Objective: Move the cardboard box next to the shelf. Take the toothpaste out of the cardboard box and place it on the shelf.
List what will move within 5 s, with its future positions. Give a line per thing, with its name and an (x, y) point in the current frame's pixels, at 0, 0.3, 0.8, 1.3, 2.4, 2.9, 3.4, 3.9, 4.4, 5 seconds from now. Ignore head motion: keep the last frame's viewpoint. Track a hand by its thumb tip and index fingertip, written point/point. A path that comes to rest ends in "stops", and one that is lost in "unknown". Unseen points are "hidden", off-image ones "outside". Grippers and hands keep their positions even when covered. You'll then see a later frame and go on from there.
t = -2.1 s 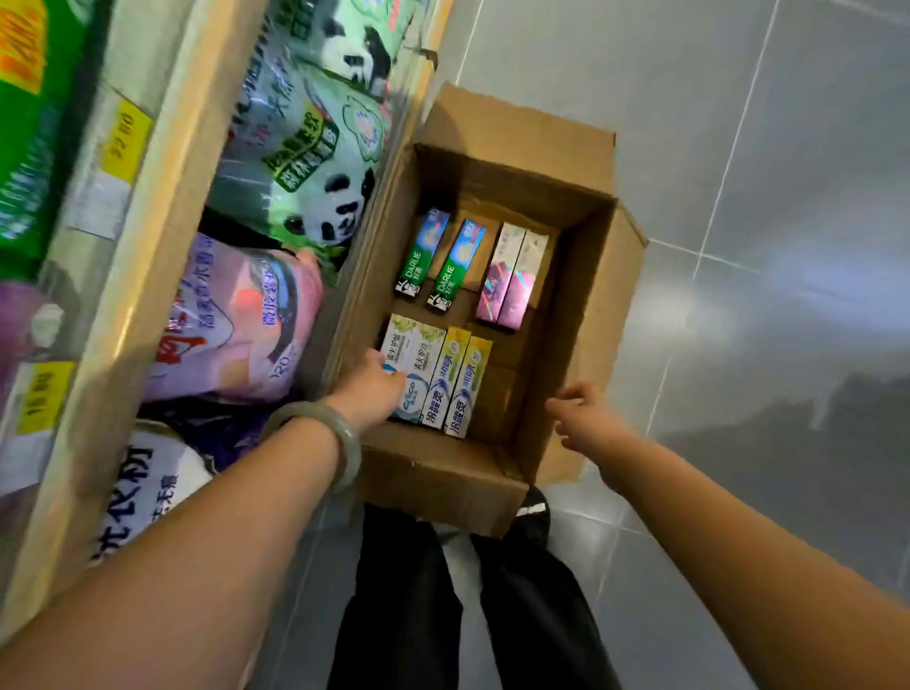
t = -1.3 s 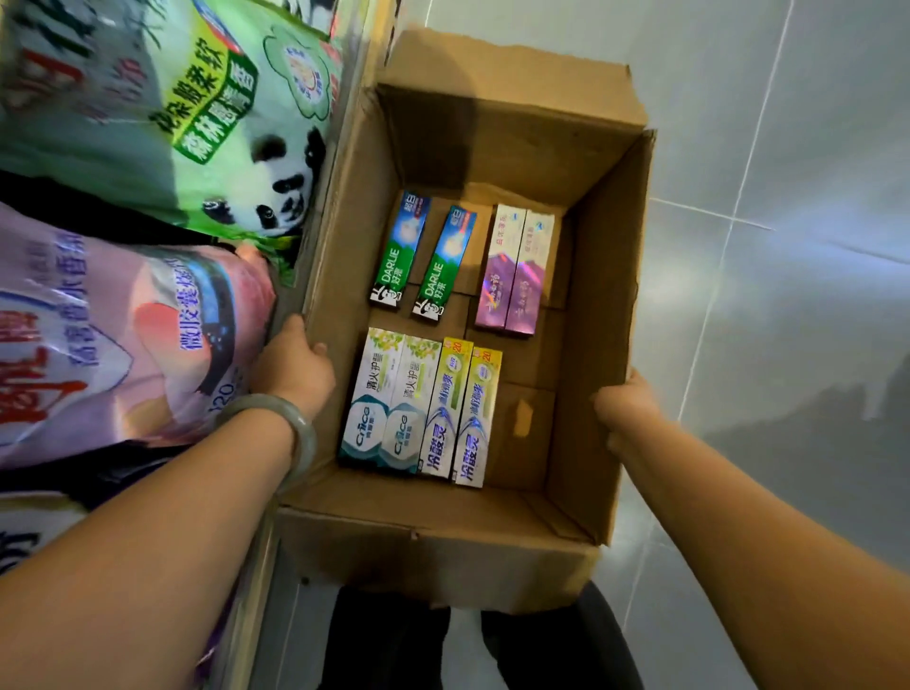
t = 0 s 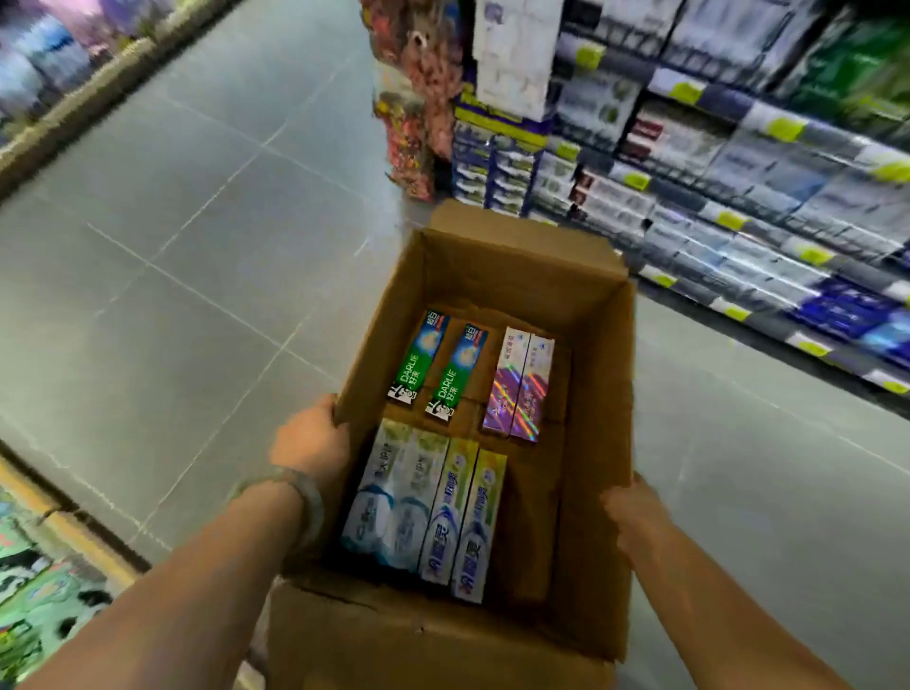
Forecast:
open cardboard box: (476, 448) (726, 460) outside outside outside outside stops
white and teal Cnice toothpaste box: (375, 487) (375, 487) (375, 487) (375, 487) (375, 487) (375, 487) (375, 487) (894, 461) (901, 458) outside
white and teal Cnice toothpaste box: (414, 499) (414, 499) (414, 499) (414, 499) (414, 499) (414, 499) (414, 499) (880, 480) (881, 470) outside
left hand: (367, 418)/(367, 405) (625, 389)/(615, 375) outside outside outside outside (881, 453)/(861, 439) (881, 464)/(852, 448) (885, 446)/(860, 439) outside
right hand: (610, 500)/(614, 480) (861, 567)/(853, 553) outside outside outside outside outside/(905, 505) (904, 484)/outside (896, 480)/(905, 489) outside

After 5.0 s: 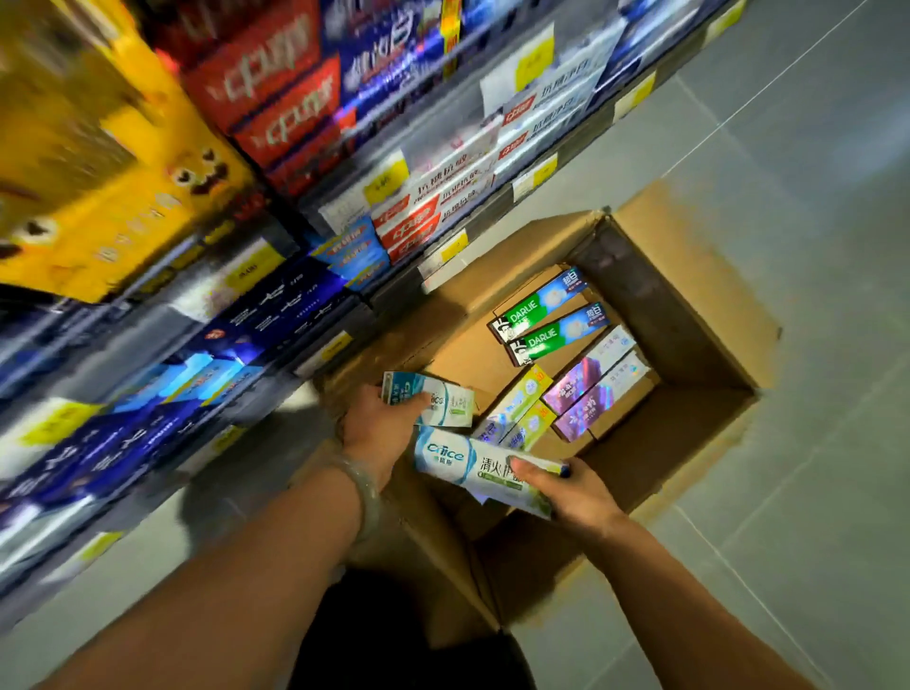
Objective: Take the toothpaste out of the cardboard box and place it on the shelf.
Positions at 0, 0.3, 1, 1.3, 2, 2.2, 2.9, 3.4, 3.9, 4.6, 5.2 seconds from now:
white and teal Cnice toothpaste box: (428, 400) (389, 428) hidden hidden hidden hidden hidden hidden hidden hidden hidden
white and teal Cnice toothpaste box: (491, 471) (589, 515) hidden hidden hidden hidden hidden hidden hidden hidden hidden
left hand: (432, 395)/(406, 398) (384, 432)/(324, 405) unknown
right hand: (508, 462)/(530, 474) (615, 501)/(663, 515) unknown

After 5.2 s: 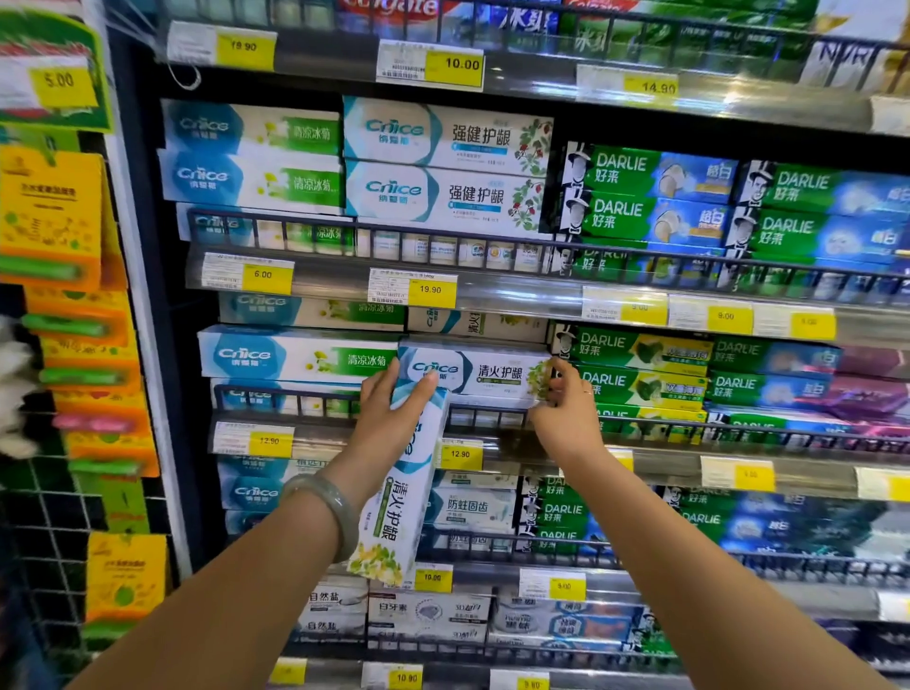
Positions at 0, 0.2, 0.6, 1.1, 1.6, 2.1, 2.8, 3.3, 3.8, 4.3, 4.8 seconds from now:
white and teal Cnice toothpaste box: (401, 481) (412, 462) (414, 399) (472, 351) (483, 336) (482, 333) (478, 332) hidden hidden hidden hidden
left hand: (430, 368)/(397, 356) (392, 353)/(381, 367) (321, 345)/(331, 360) (386, 344)/(376, 330) (410, 343)/(390, 313) (410, 352)/(394, 314) (495, 439)/(486, 405) (811, 673)/(824, 668) outside outside outside
right hand: (536, 411)/(553, 359) (533, 398)/(537, 382) (487, 396)/(479, 413) (526, 368)/(557, 345) (552, 372)/(566, 336) (531, 378)/(559, 334) (617, 466)/(626, 439) outside outside outside outside

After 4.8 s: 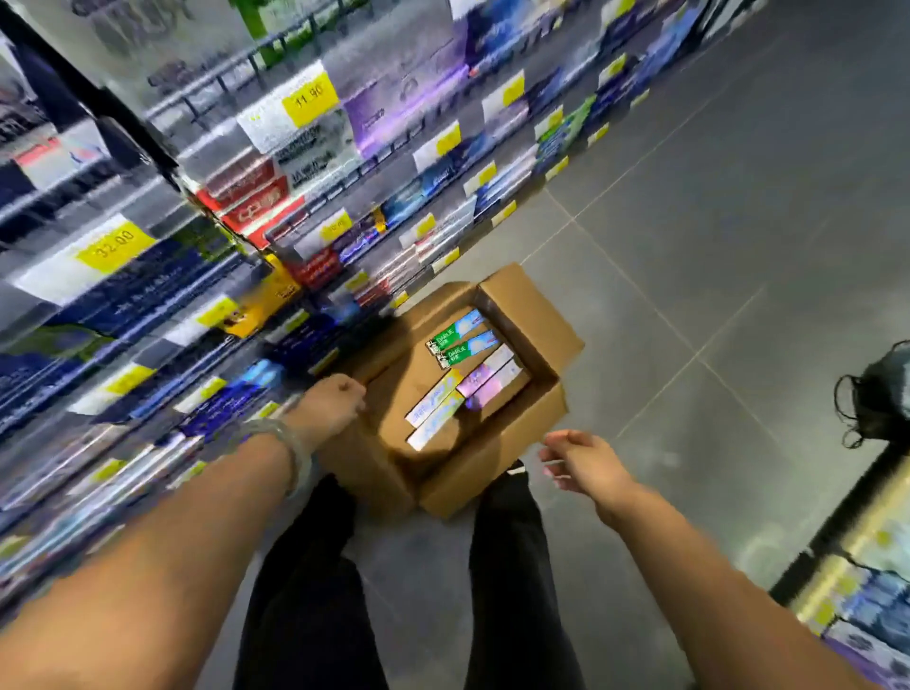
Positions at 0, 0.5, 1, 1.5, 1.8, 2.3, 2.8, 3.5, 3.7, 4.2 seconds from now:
purple and white toothpaste box: (485, 370) (485, 370) (485, 370) (485, 370) (487, 369) (480, 372) (444, 389) (439, 418) (444, 433) (474, 639)
purple and white toothpaste box: (493, 386) (493, 386) (491, 385) (495, 385) (495, 384) (497, 392) (486, 407) (469, 464) (466, 487) outside
left hand: (361, 392)/(370, 403) (449, 403)/(456, 407) (460, 395)/(461, 376) (478, 392)/(464, 374) (478, 387)/(464, 372) (474, 385)/(465, 374) (431, 402)/(420, 395) (383, 423)/(391, 419) (326, 446)/(370, 423) unknown
right hand: (553, 435)/(547, 442) (525, 384)/(522, 392) (498, 392)/(486, 374) (492, 382)/(484, 371) (492, 386)/(480, 374) (504, 401)/(493, 385) (491, 416)/(482, 396) (483, 483)/(474, 430) (502, 519)/(486, 435) outside/(746, 225)

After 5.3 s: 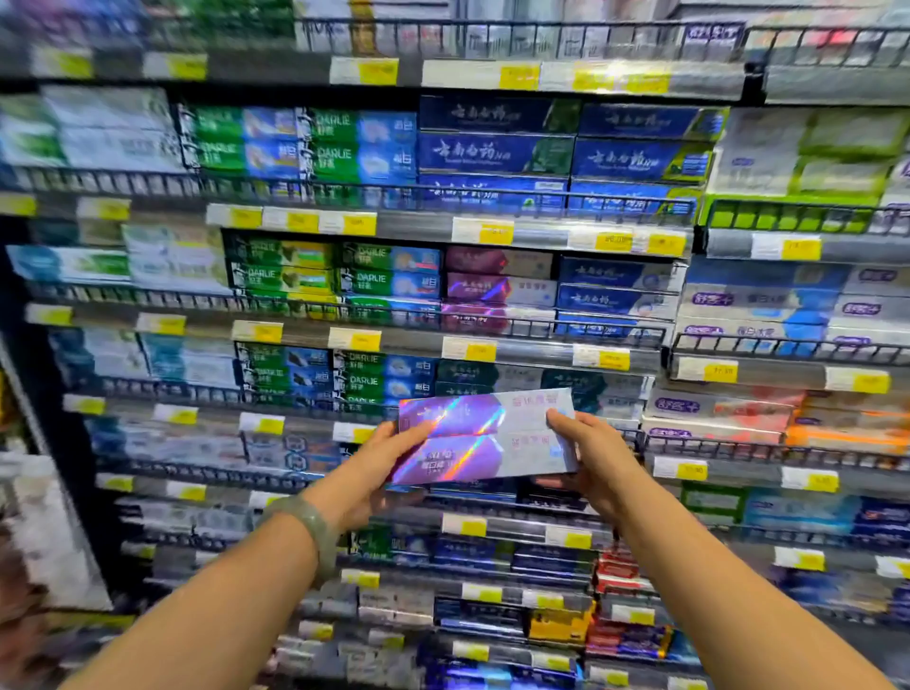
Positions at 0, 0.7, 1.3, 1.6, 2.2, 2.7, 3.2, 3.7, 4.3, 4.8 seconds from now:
purple and white toothpaste box: (486, 414) (476, 329) (488, 273) (499, 265) stops
purple and white toothpaste box: (483, 457) (465, 362) (485, 301) (493, 293) stops
left hand: (433, 421)/(432, 430) (422, 325)/(425, 327) (437, 280)/(439, 271) (447, 273)/(436, 265) (444, 289)/(431, 278) (436, 309)/(433, 285) (442, 312)/(438, 285) (450, 300)/(439, 264) (453, 298)/(440, 267) (448, 313)/(447, 287)
right hand: (543, 415)/(538, 419) (507, 352)/(508, 350) (521, 283)/(535, 275) (534, 288)/(552, 268) (526, 295)/(560, 283) (563, 319)/(556, 309) (562, 319)/(560, 309) (544, 300)/(555, 285) (547, 301)/(555, 285) (561, 343)/(577, 328)

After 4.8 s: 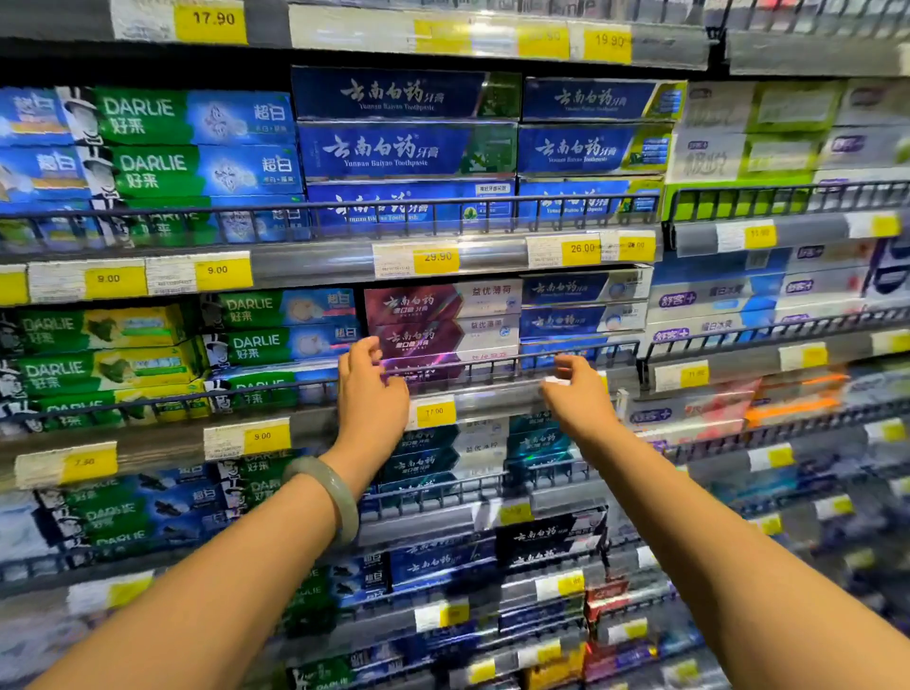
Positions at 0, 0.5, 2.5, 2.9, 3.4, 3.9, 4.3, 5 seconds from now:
left hand: (388, 377)/(377, 337) (557, 612)/(560, 621) outside outside outside outside outside outside
right hand: (543, 385)/(551, 359) outside outside outside outside outside outside outside

